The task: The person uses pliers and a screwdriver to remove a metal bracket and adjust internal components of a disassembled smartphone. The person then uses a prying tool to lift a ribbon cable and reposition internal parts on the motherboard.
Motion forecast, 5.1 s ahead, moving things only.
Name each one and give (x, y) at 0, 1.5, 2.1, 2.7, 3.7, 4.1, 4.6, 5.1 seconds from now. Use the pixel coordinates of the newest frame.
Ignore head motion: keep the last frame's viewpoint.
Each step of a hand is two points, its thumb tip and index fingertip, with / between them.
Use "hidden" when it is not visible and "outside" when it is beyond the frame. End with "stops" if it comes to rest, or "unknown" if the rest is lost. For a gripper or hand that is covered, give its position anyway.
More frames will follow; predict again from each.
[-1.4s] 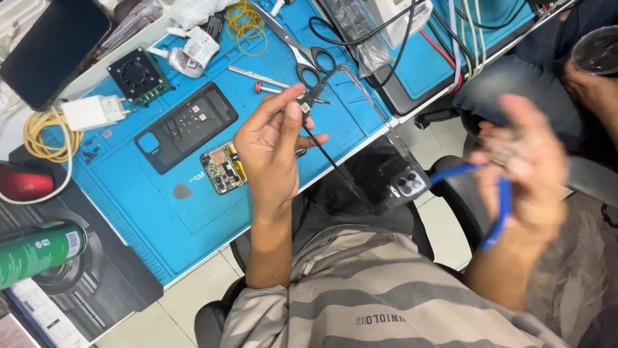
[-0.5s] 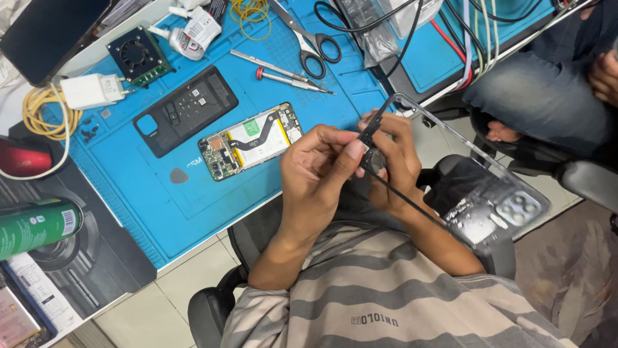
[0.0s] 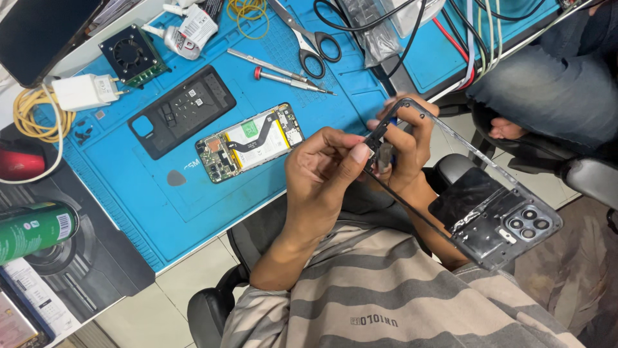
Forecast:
black phone midframe with camera lenses: (462, 186) (434, 198) (430, 203) (419, 201) (435, 161) (408, 151) (388, 113) (389, 87)
blue-handled cutting pliers: (384, 155) (396, 147) (389, 152) (379, 154) (377, 143) (376, 160) (396, 167) (371, 132)
left hand: (360, 150)/(362, 145) (361, 153)/(362, 149) (360, 156)/(360, 152) (352, 155)/(353, 153) (338, 146)/(339, 139) (339, 154)/(331, 145) (321, 135)/(314, 131) (323, 134)/(317, 126)
right hand: (369, 159)/(378, 123) (376, 136)/(394, 120) (366, 130)/(381, 119) (360, 122)/(382, 132) (348, 127)/(365, 120) (350, 163)/(356, 151) (348, 181)/(378, 140) (339, 163)/(376, 110)

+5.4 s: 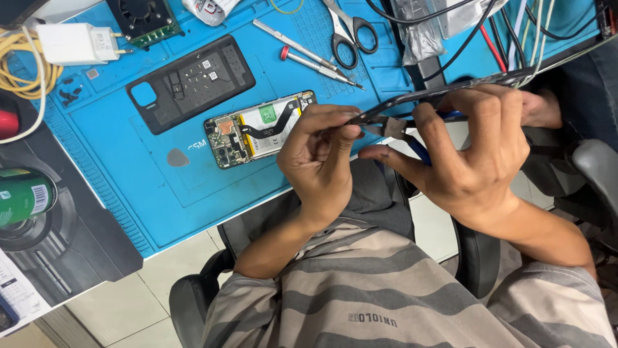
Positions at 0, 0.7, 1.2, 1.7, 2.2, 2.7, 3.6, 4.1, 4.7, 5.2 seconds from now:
black phone midframe with camera lenses: (444, 93) (383, 175) (398, 213) (392, 206) (393, 202) (392, 203) (396, 206) (398, 207) stops
blue-handled cutting pliers: (410, 132) (443, 130) (414, 128) (439, 137) (404, 129) (400, 133) (408, 138) stops
left hand: (354, 126)/(346, 117) (361, 102)/(361, 85) (362, 107)/(368, 80) (363, 103)/(367, 80) (361, 103)/(364, 84) (362, 105)/(366, 87) (363, 110)/(366, 91) (364, 109)/(366, 92) (366, 112)/(369, 93) (368, 115)/(372, 94)
right hand: (376, 151)/(426, 107) (418, 154)/(467, 105) (445, 116)/(431, 81) (450, 112)/(437, 104) (428, 124)/(423, 99) (428, 134)/(416, 102) (444, 133)/(425, 106) (443, 134)/(426, 102) (445, 141)/(424, 113) (443, 139)/(426, 115)

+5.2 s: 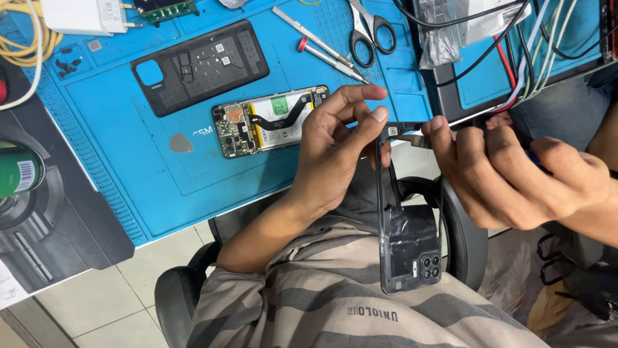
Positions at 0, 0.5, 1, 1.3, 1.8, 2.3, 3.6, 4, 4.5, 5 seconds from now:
black phone midframe with camera lenses: (409, 211) (408, 212) (408, 214) (407, 213) (411, 213) (417, 213) (429, 217) (419, 235) stops
blue-handled cutting pliers: (423, 141) (418, 137) (452, 133) (448, 136) (410, 133) (421, 136) (486, 119) (449, 145) (459, 151) (456, 151)
left hand: (383, 116)/(387, 96) (377, 113)/(379, 95) (374, 115)/(379, 98) (372, 115)/(378, 98) (371, 115)/(374, 100) (373, 115)/(377, 102) (370, 125)/(373, 109) (381, 130)/(390, 117) (383, 134)/(394, 119) (382, 133)/(390, 125)
right hand: (455, 144)/(441, 120) (454, 128)/(445, 102) (453, 126)/(418, 107) (457, 132)/(417, 113) (449, 138)/(422, 109) (449, 117)/(460, 103) (485, 94)/(463, 80) (453, 117)/(474, 100) (469, 134)/(496, 108) (467, 135)/(494, 109)

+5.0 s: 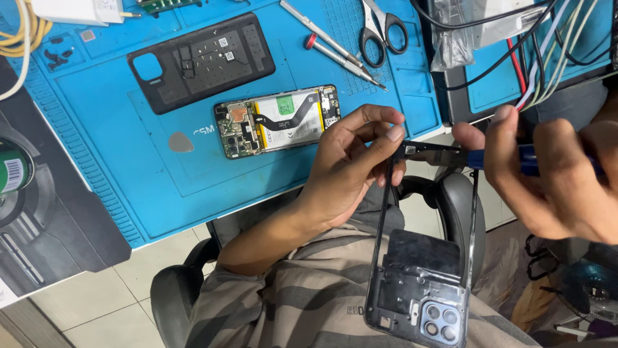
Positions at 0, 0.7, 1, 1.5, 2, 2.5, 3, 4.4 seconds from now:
black phone midframe with camera lenses: (425, 244) (431, 241) (443, 237) (437, 185) (454, 154) (446, 159) (233, 106) (162, 140)
blue-handled cutting pliers: (471, 158) (471, 153) (470, 149) (502, 138) (496, 195) (506, 170) (441, 23) (399, 104)
opened smartphone with exposed battery: (276, 122) (276, 122) (276, 122) (276, 122) (276, 122) (276, 122) (276, 122) (294, 113)
left hand: (397, 136)/(403, 127) (395, 135)/(401, 125) (395, 134)/(401, 124) (382, 127)/(379, 118) (383, 134)/(383, 105) (373, 132)/(375, 112) (164, 122)/(157, 123) (303, 153)/(295, 82)
right hand: (483, 141)/(516, 118) (496, 123)/(518, 112) (505, 129)/(524, 119) (516, 125)/(529, 85) (474, 203)/(526, 148) (488, 170)/(517, 136) (424, 64)/(442, 32) (394, 115)/(403, 83)

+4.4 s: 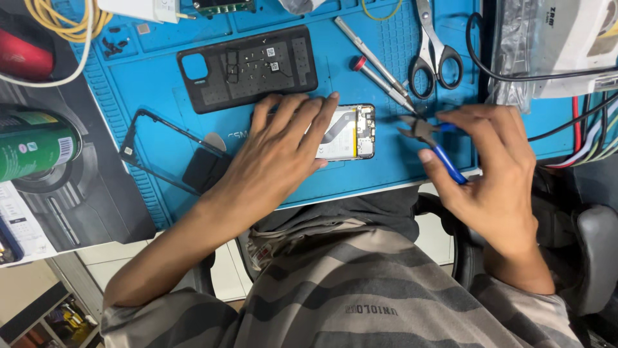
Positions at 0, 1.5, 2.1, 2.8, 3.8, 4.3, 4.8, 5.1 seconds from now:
blue-handled cutting pliers: (435, 140) (498, 242) (473, 240) (473, 235) (461, 209) (481, 215) (465, 214) (462, 210)
opened smartphone with exposed battery: (323, 133) (437, 214) (430, 191) (432, 174) (411, 206) (407, 212) (415, 211) (417, 205)
left hand: (326, 166)/(331, 98) (423, 229)/(422, 174) (413, 206)/(414, 162) (398, 191)/(403, 151) (402, 221)/(428, 157) (403, 226)/(429, 164) (409, 226)/(437, 163) (404, 222)/(429, 156)
right hand: (426, 151)/(443, 120) (476, 257)/(505, 203) (469, 266)/(481, 217) (468, 252)/(483, 204) (531, 266)/(481, 223) (526, 269)/(493, 218) (551, 255)/(480, 214) (528, 256)/(461, 208)

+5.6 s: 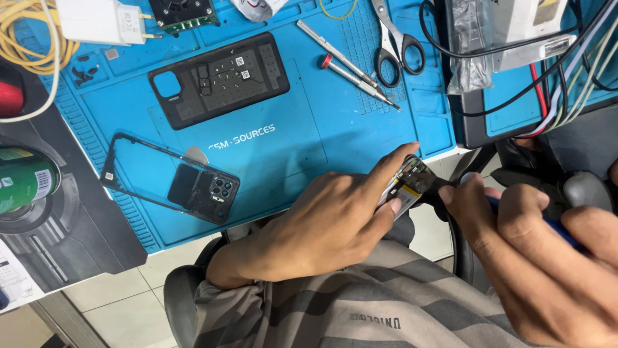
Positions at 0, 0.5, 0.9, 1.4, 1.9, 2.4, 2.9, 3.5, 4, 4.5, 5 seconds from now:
blue-handled cutting pliers: (442, 187) (446, 186) (445, 187) (435, 181) (441, 181) (440, 177) (442, 173) (391, 113) (396, 112) (396, 119) (380, 132)
opened smartphone with exposed battery: (401, 189) (398, 196) (400, 196) (400, 192) (389, 203) (391, 195) (386, 183) (361, 167) (359, 160) (323, 180) (301, 163)
left hand: (392, 210)/(404, 140) (396, 215)/(412, 144) (395, 215)/(413, 144) (393, 212)/(408, 140) (391, 215)/(412, 153) (394, 209)/(412, 145) (384, 199)/(396, 136) (363, 176)/(364, 122) (359, 174)/(355, 117) (324, 154)/(317, 117) (269, 130)/(284, 57)
right hand: (522, 224)/(461, 193) (513, 218)/(460, 185) (511, 216)/(463, 185) (503, 212)/(453, 183) (522, 217)/(458, 181) (519, 207)/(461, 168) (477, 181)/(456, 159) (385, 134)/(401, 104) (403, 134)/(417, 125) (391, 143)/(406, 98) (382, 166)/(384, 125)

